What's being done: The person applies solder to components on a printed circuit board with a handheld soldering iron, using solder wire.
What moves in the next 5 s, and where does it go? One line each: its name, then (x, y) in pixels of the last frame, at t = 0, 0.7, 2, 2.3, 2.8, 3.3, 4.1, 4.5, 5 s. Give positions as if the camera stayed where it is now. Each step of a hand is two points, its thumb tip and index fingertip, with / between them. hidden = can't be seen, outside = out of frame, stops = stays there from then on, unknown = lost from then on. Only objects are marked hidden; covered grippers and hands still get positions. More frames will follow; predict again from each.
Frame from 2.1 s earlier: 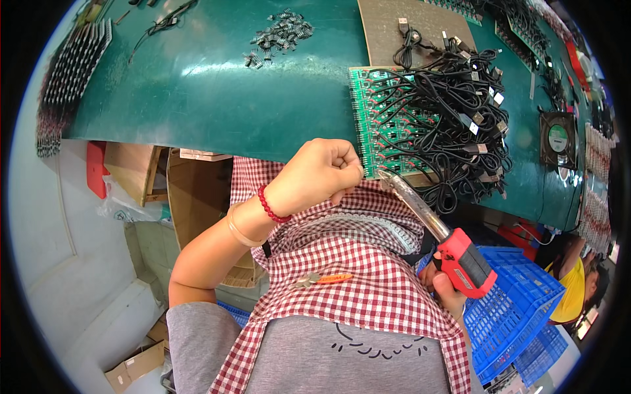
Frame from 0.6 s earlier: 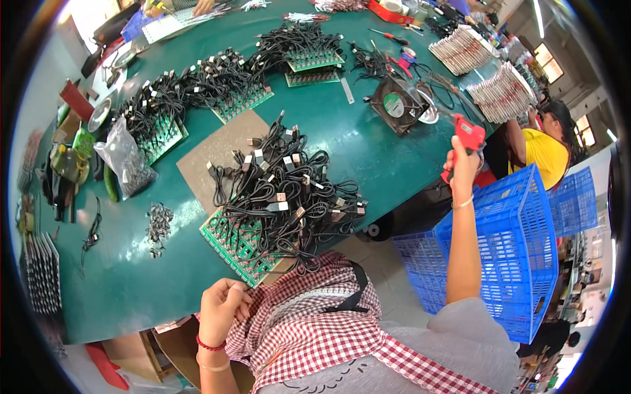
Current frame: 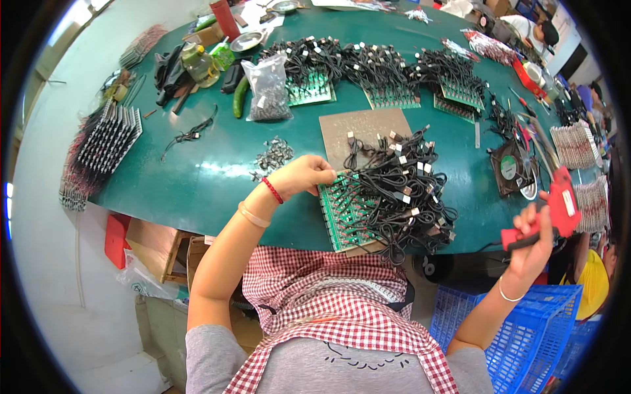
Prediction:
red soldering gun: (562, 202) (391, 116) (490, 154) (494, 158) (487, 159) (472, 166) (485, 175) (471, 177) (511, 187)
green circuit board with black USB cables: (370, 205) (366, 208) (320, 162) (177, 286) (250, 316) hidden hidden hidden hidden
green circuit board with black USB cables: hidden hidden (410, 193) (410, 193) (410, 193) (410, 193) (386, 202) (380, 202) (371, 194)
left hand: (336, 175)/(331, 179) (335, 182)/(339, 182) (261, 86)/(322, 80) (139, 267)/(157, 246) (234, 325)/(243, 322) (348, 230)/(336, 189) (358, 220)/(354, 173) (344, 219)/(316, 180) (284, 174)/(276, 161)
right hand: (547, 208)/(541, 193) (390, 131)/(375, 129) (491, 166)/(480, 155) (495, 178)/(486, 156) (493, 178)/(478, 160) (472, 188)/(461, 176) (483, 193)/(468, 184) (471, 192)/(456, 187) (507, 204)/(495, 194)

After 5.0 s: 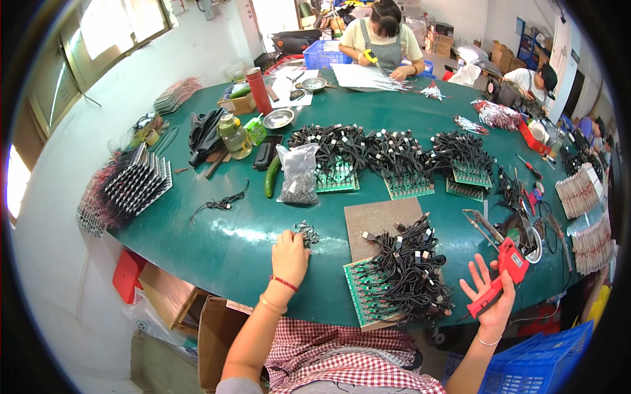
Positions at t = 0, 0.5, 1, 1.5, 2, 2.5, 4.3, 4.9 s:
red soldering gun: (510, 256) (536, 271) (459, 278) (392, 292) (396, 294) (428, 290) (417, 295) (420, 295)
small black electronic component: hidden hidden hidden (373, 319) (374, 324) (346, 279) (348, 273) (348, 273)
left hand: (307, 251)/(301, 239) (303, 240)/(299, 240) (312, 264)/(313, 260) (369, 321)/(367, 316) (370, 326)/(368, 324) (342, 278)/(341, 282) stops
right hand: (506, 272)/(496, 264) (527, 290)/(518, 276) (446, 301)/(438, 287) (376, 322)/(380, 314) (379, 323)/(382, 314) (412, 311)/(412, 300) (408, 318)/(408, 317) (409, 319)/(409, 311)

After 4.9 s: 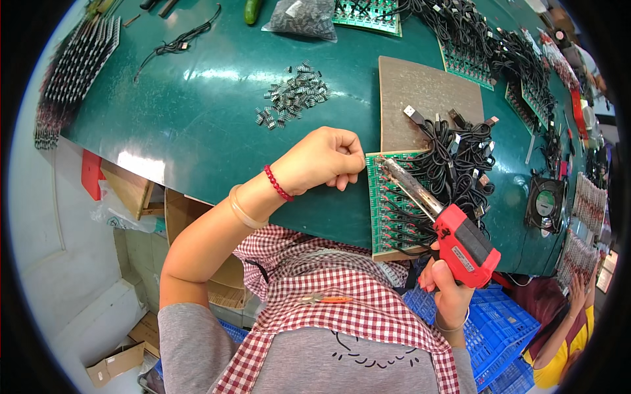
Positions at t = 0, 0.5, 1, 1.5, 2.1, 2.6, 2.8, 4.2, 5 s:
red soldering gun: (456, 233) (453, 236) (481, 240) (491, 239) (447, 233) (447, 230) (446, 227) (449, 245) (455, 247)
small black electronic component: hidden hidden hidden hidden (405, 263) (403, 260) (402, 256) (369, 170) (370, 171)
left hand: (363, 164)/(359, 169) (363, 163)/(359, 167) (285, 121)/(277, 117) (306, 130)/(304, 123) (402, 264)/(397, 263) (395, 261)/(393, 257) (393, 259)/(392, 254) (363, 171)/(359, 175) (362, 173)/(360, 175)
right hand: (435, 263)/(435, 247) (433, 265)/(430, 263) (454, 267)/(454, 242) (458, 264)/(462, 240) (406, 269)/(422, 236) (408, 261)/(415, 250) (407, 259)/(414, 249) (430, 270)/(427, 265) (433, 273)/(431, 261)

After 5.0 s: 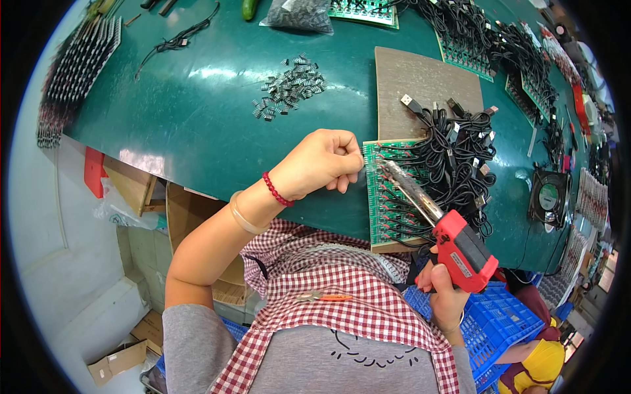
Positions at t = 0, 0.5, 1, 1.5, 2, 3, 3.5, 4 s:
red soldering gun: (456, 240) (457, 240) (472, 233) (463, 214) (448, 208) (431, 219) (462, 241) (448, 244)
small black electronic component: hidden hidden hidden hidden hidden (393, 252) (364, 174) (366, 172)
left hand: (360, 164)/(357, 166) (360, 165)/(358, 167) (278, 115)/(265, 112) (370, 205)/(373, 205) (405, 252)/(404, 247) (383, 253)/(385, 249) (358, 174)/(355, 179) (359, 174)/(356, 177)
right hand: (434, 267)/(432, 254) (434, 266)/(435, 249) (449, 260)/(448, 240) (427, 251)/(443, 222) (405, 254)/(423, 219) (393, 259)/(406, 241) (438, 272)/(439, 243) (425, 271)/(429, 251)

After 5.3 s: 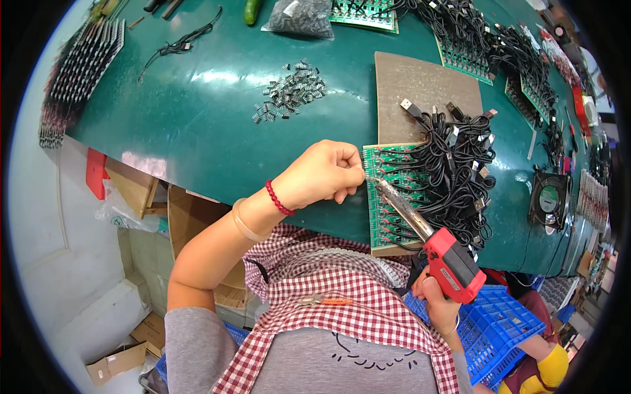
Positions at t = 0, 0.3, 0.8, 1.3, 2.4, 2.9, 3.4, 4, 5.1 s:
red soldering gun: (447, 256) (458, 251) (478, 249) (464, 229) (456, 236) (441, 237) (455, 233) (451, 257) (447, 258)
small black electronic component: hidden hidden hidden hidden (404, 259) (393, 265) (392, 247) (366, 186) (369, 183)
left hand: (362, 176)/(357, 181) (361, 176)/(356, 181) (272, 116)/(263, 115) (382, 240)/(373, 236) (398, 260)/(400, 252) (386, 266)/(386, 261) (383, 248)/(383, 244) (362, 185)/(356, 191) (363, 186)/(357, 188)
right hand: (423, 280)/(422, 272) (431, 276)/(435, 255) (453, 273)/(451, 250) (414, 271)/(429, 231) (400, 271)/(422, 231) (396, 270)/(405, 252) (407, 263)/(421, 233) (426, 283)/(431, 259) (421, 283)/(425, 262)

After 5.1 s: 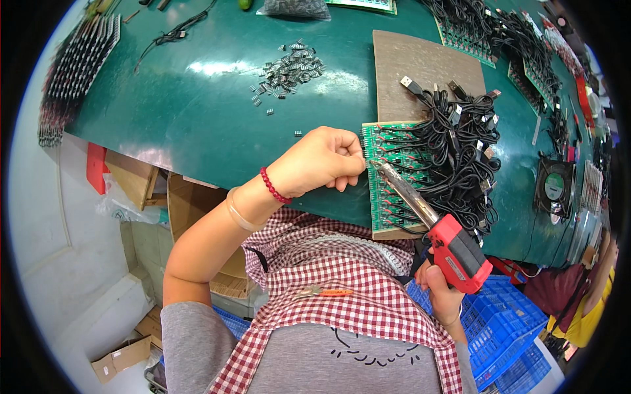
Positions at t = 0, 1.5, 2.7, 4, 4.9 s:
red soldering gun: (452, 243) (490, 250) (484, 239) (449, 255) (460, 260)
small black electronic component: (298, 133) hidden (368, 180) stops
left hand: (363, 166)/(358, 169) (296, 122)/(287, 121) (362, 178)/(359, 183) stops
right hand: (425, 270)/(429, 248) (457, 272)/(461, 240) (442, 265)/(454, 232) (420, 279)/(420, 272) (430, 281)/(434, 265)

